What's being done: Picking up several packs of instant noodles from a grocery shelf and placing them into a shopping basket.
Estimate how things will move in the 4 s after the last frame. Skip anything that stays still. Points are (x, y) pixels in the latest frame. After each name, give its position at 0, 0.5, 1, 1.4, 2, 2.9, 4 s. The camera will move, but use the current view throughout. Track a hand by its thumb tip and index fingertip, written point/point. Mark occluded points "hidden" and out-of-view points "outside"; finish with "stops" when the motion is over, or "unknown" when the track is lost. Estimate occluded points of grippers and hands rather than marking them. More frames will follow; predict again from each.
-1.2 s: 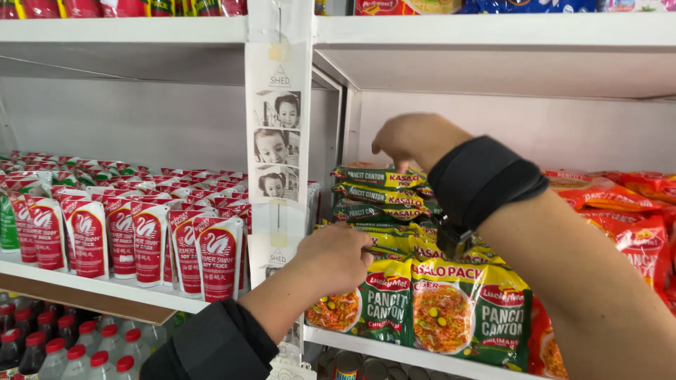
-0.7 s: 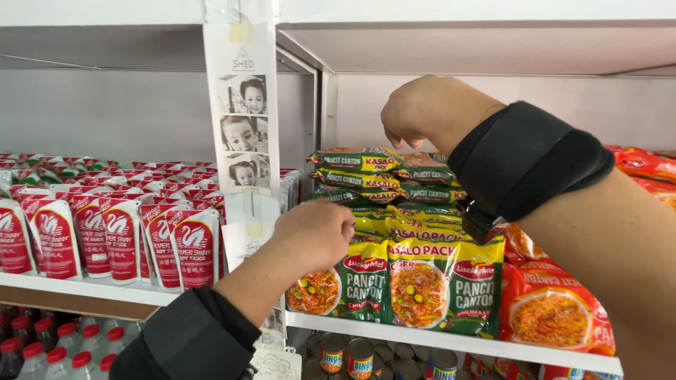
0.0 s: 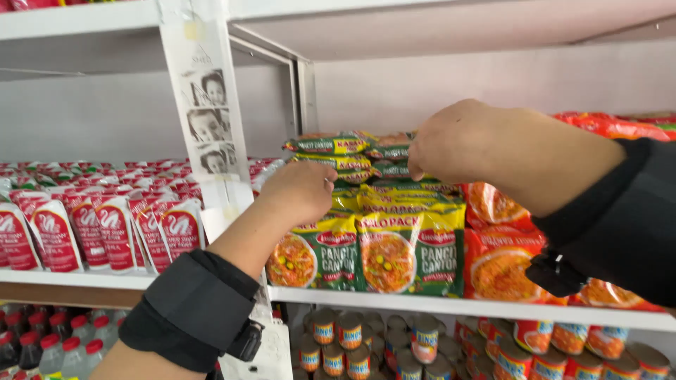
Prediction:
left hand: (328, 187)/(333, 183) (428, 324)/(419, 308) outside outside outside outside outside
right hand: (439, 170)/(418, 180) (582, 344)/(507, 322) outside outside outside outside outside

